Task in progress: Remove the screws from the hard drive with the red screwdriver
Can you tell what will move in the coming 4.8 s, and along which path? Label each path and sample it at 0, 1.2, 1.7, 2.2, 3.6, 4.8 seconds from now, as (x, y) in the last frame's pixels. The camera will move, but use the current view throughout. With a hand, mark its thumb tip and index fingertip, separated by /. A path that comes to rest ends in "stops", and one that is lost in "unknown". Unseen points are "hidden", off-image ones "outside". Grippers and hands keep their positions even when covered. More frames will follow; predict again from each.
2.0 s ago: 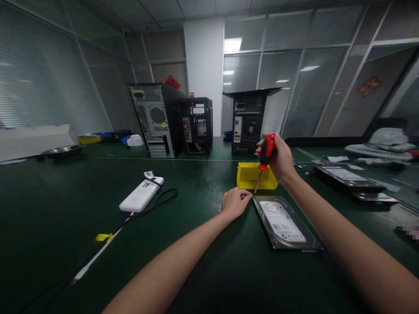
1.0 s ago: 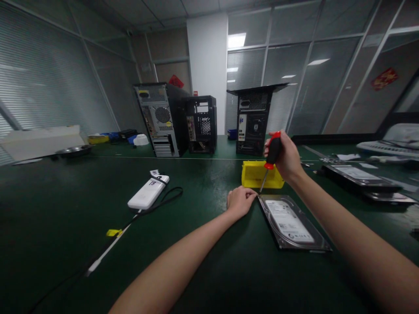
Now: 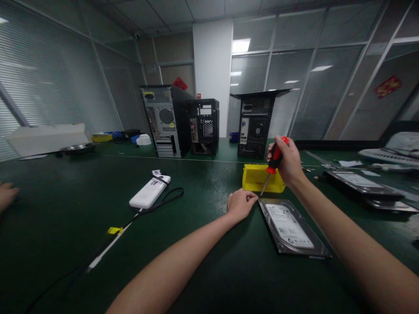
right hand: (278, 137)/(278, 141) (275, 140)/(276, 141) (274, 139)/(269, 138) (278, 137)/(270, 137) (267, 142)/(277, 139) (273, 139)/(278, 140)

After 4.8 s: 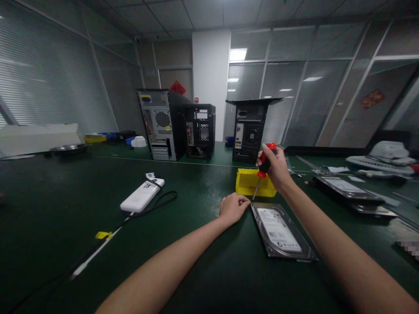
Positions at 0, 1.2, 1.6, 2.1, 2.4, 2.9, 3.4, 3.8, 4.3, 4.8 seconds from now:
right hand: (264, 146)/(269, 147) (274, 145)/(265, 147) (270, 145)/(262, 146) (265, 146)/(268, 148) (272, 143)/(265, 148) (269, 144)/(264, 147) (267, 145)/(267, 148) (269, 144)/(266, 145) stops

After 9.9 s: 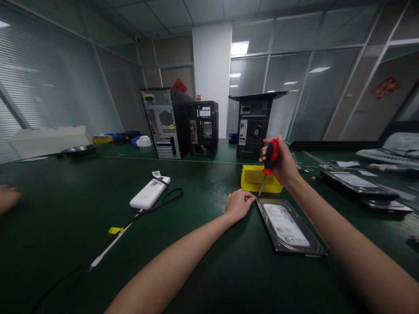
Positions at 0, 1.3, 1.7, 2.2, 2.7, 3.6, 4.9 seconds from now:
right hand: (281, 137)/(267, 143) (287, 135)/(267, 146) (276, 139)/(270, 145) (265, 143)/(268, 145) (274, 139)/(267, 142) (270, 142)/(273, 139) (268, 143)/(273, 142)

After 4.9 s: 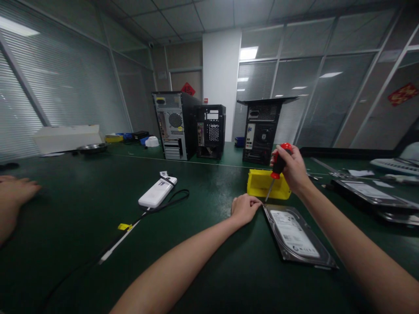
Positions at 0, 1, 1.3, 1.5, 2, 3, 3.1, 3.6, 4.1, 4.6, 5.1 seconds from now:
right hand: (277, 148)/(281, 147) (287, 143)/(279, 146) (283, 143)/(284, 148) (289, 142)/(278, 148) (285, 144)/(282, 149) (284, 145)/(284, 148) (281, 146)/(284, 147) (288, 143)/(278, 147) (287, 144)/(275, 147) (283, 146)/(277, 150) (280, 146)/(280, 152)

